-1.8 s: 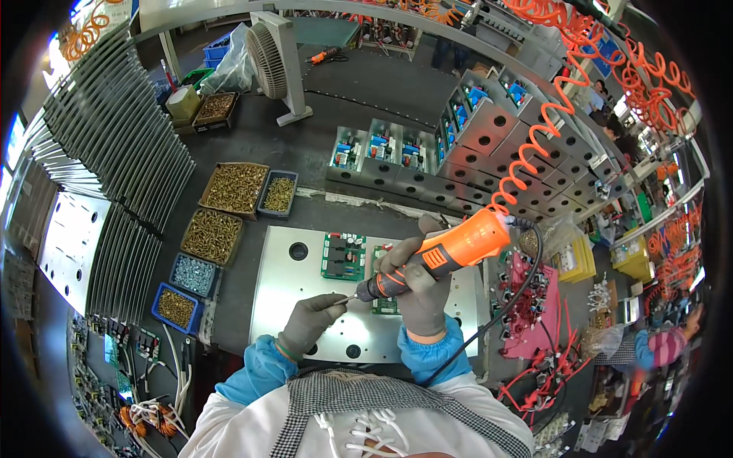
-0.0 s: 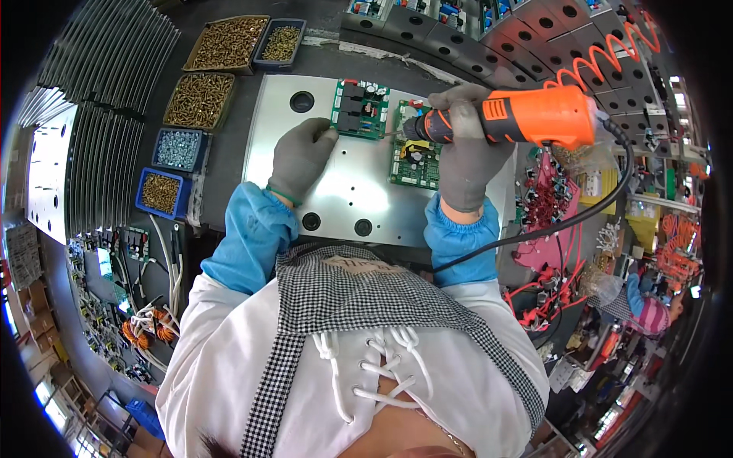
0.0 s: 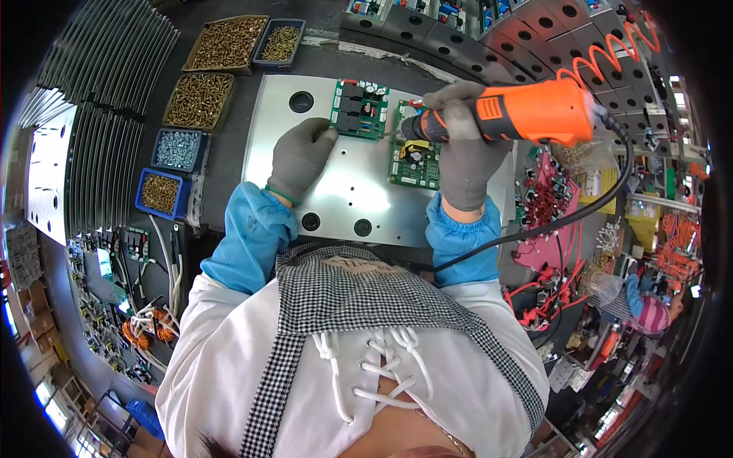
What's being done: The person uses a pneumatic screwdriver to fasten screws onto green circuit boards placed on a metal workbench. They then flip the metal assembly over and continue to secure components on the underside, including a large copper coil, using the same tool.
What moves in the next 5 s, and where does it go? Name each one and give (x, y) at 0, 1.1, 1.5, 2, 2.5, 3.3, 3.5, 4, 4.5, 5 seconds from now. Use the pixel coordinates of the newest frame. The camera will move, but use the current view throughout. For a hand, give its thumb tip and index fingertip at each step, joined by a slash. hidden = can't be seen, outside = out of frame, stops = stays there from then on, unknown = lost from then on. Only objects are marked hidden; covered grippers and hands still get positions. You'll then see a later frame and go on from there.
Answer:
orange and black power screwdriver: (495, 116) (430, 78) (348, 36) (331, 36) (329, 29) (532, 147) (561, 211) (585, 287) (586, 250) (543, 230)
left hand: (332, 133)/(327, 126) (334, 136)/(329, 127) (331, 134)/(323, 130) (323, 133)/(320, 127) (327, 134)/(324, 132) (328, 128)/(326, 124) (329, 132)/(324, 132) (302, 114)/(304, 110) (235, 178)/(243, 172) (158, 192)/(155, 187)
right hand: (445, 105)/(456, 86) (371, 91)/(392, 44) (292, 81)/(352, 15) (309, 104)/(302, 7) (289, 72)/(313, 20) (493, 153)/(521, 97) (523, 213)/(551, 164) (599, 299)/(611, 264) (615, 277)/(611, 217) (557, 252)/(565, 192)

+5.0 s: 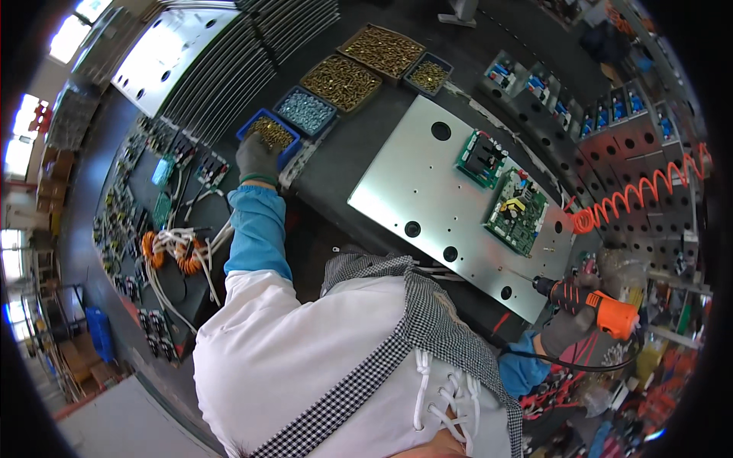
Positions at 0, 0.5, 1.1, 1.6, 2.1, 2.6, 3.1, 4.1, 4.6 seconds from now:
orange and black power screwdriver: (588, 303) (575, 334) (577, 339) (578, 339) (586, 424) (591, 395) (579, 415) (573, 427) (568, 438)
small circuit board with red wires: hidden hidden hidden hidden hidden hidden (564, 317) (646, 294) (627, 215)
left hand: (268, 134)/(265, 129) (403, 81)/(406, 69) (438, 81)/(438, 80) (499, 71)/(505, 77) (566, 323)/(559, 333) (569, 319)/(561, 325) (567, 311)/(572, 299) (650, 280)/(650, 285) (630, 196)/(632, 200)
right hand: (596, 319)/(609, 281) (577, 327)/(586, 310) (573, 323)/(592, 325) (570, 320)/(581, 315) (586, 433)/(596, 413) (597, 397)/(603, 382) (585, 423)/(590, 413) (575, 438)/(584, 430) (574, 444)/(582, 436)

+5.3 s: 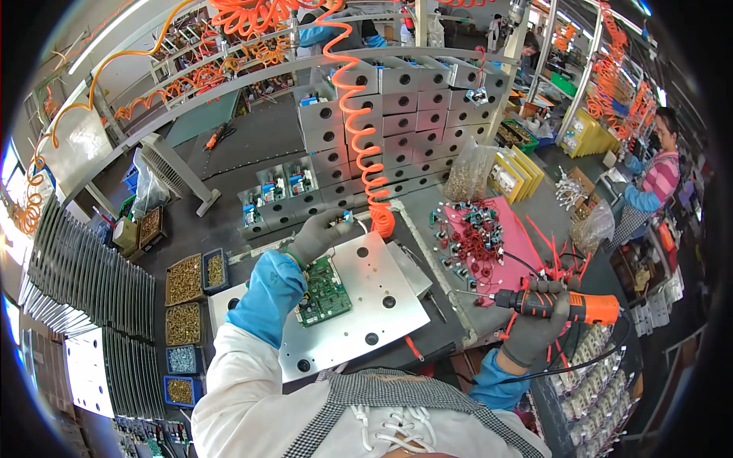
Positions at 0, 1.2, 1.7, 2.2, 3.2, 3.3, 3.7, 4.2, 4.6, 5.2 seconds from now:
orange and black power screwdriver: (558, 306) (521, 250) (523, 247) (468, 234) (382, 210) (373, 210) (366, 198) (377, 306) (325, 320) (360, 298)
small circuit board with red wires: (346, 216) (369, 268) (370, 267) (366, 267) (367, 276) (368, 277) (369, 274) stops
left hand: (348, 228)/(348, 215) (364, 274)/(373, 261) (362, 273)/(373, 260) (358, 269)/(370, 259) (359, 277)/(372, 269) (359, 279)/(371, 271) (360, 279)/(374, 267) (324, 312)/(370, 300) (305, 319)/(328, 303) (205, 266)/(203, 260)
right hand: (566, 297)/(568, 276) (526, 243)/(516, 234) (518, 240)/(513, 223) (452, 231)/(462, 204) (360, 236)/(357, 218) (351, 235)/(349, 216) (348, 228)/(353, 224) (398, 330)/(356, 274) (351, 322)/(320, 354) (367, 312)/(358, 296)

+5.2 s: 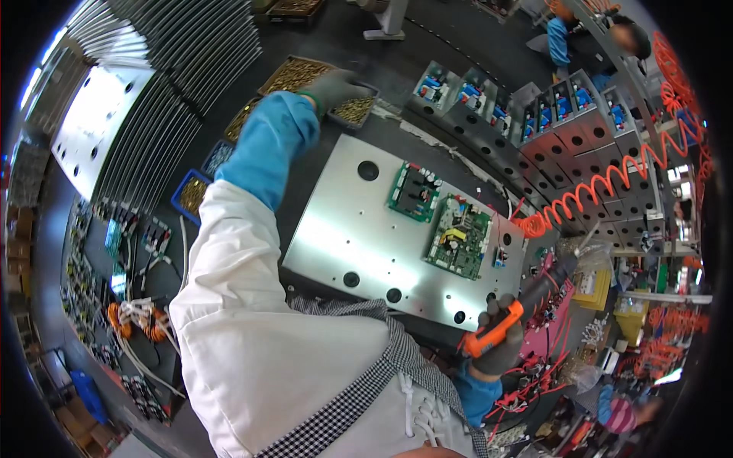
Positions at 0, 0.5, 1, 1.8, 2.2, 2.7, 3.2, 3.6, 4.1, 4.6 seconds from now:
orange and black power screwdriver: (518, 307) (508, 312) (490, 311) (450, 339) (466, 352) (460, 353) (480, 350) (513, 378) (514, 365) (517, 322)
metal panel with green circuit boards and copper coil: (410, 235) (410, 235) (410, 235) (410, 235) (410, 235) (410, 235) (407, 233) (396, 296) (369, 317) (365, 300)
small circuit board with red wires: (500, 256) (500, 256) (500, 256) (500, 256) (500, 256) (500, 256) (496, 253) (499, 272) (462, 287) (455, 272)
left hand: (368, 100)/(363, 89) (309, 100)/(308, 94) (298, 68)/(305, 68) (429, 202)/(437, 212) (460, 234)/(454, 240) (386, 158)/(375, 157) (325, 145)/(313, 148) (255, 220)/(257, 214) (271, 306)/(249, 300) (247, 164)/(237, 160)
right hand: (520, 329)/(510, 298) (527, 325)/(515, 287) (490, 333)/(469, 303) (444, 361)/(440, 318) (460, 370)/(454, 333) (455, 375)/(455, 335) (476, 367)/(466, 348) (503, 406)/(495, 377) (510, 389)/(498, 362) (517, 338)/(507, 311)

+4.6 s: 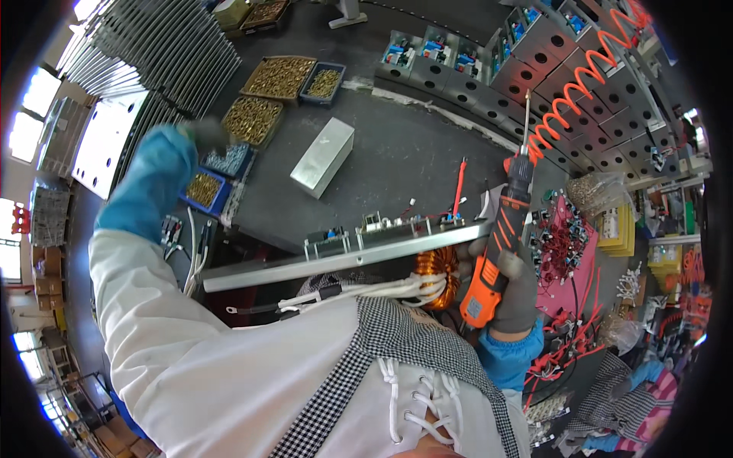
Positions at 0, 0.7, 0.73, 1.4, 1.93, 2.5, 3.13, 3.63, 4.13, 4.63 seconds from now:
orange and black power screwdriver: (500, 240) (500, 245) (500, 245) (495, 250) (493, 247) (487, 235) (549, 290) (484, 317) (471, 315) (482, 331)
metal panel with green circuit boards and copper coil: (353, 254) (403, 254) (399, 253) (394, 238) (433, 219) (396, 245) (387, 197) stops
open metal box with blue electronic components: (397, 55) (406, 43) (404, 43) (408, 112) (410, 132) (339, 134) (388, 123) (378, 111) (380, 113) (378, 118)
left hand: (234, 149)/(227, 149) (431, 64)/(429, 60) (433, 63)/(430, 58) (432, 123)/(436, 123) (415, 99)/(418, 98) (365, 116)/(370, 108) (384, 130)/(383, 119) (375, 117)/(372, 110) (384, 126)/(383, 121) (375, 122)/(377, 118)
right hand: (502, 258)/(487, 231) (497, 276)/(484, 238) (497, 276)/(483, 237) (485, 269)/(478, 230) (474, 264)/(473, 242) (483, 239)/(471, 213) (556, 302)/(531, 271) (483, 341)/(473, 304) (466, 333)/(458, 302) (487, 342)/(470, 327)

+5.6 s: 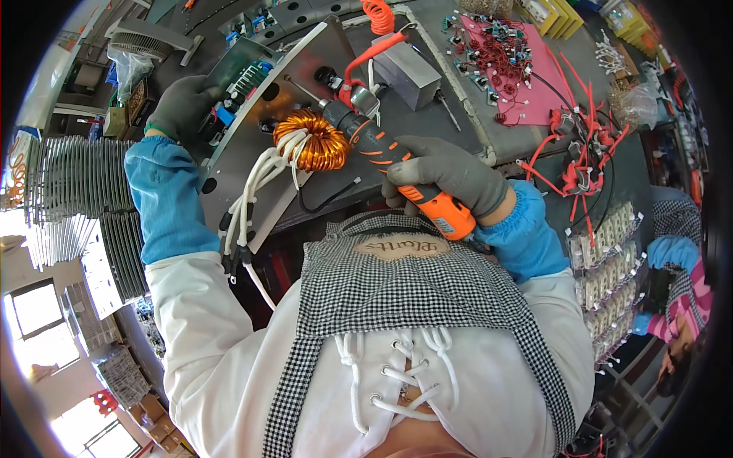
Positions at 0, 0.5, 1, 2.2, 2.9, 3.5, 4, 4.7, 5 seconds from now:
orange and black power screwdriver: (394, 164) (394, 164) (397, 161) (396, 160) (397, 163) (389, 162) (301, 165) (314, 165) (321, 157)
metal panel with green circuit boards and copper coil: (281, 132) (277, 134) (283, 131) (274, 133) (279, 133) (269, 145) (243, 169) stops
open metal box with blue electronic components: (237, 85) (230, 92) (233, 98) (229, 92) (240, 94) (240, 97) (229, 121) stops
left hand: (218, 93)/(217, 89) (213, 98)/(211, 96) (212, 103)/(211, 101) (209, 96)/(208, 96) (220, 96)/(218, 95) (214, 91)/(218, 89) (170, 91)/(182, 74) (182, 86)/(198, 73) (177, 88)/(196, 67)
right hand: (395, 174)/(388, 173) (397, 174)/(378, 164) (395, 172)/(379, 162) (398, 170)/(381, 162) (401, 168)/(384, 171) (400, 166)/(380, 168) (302, 178)/(291, 171) (318, 170)/(306, 173) (336, 140)/(310, 168)

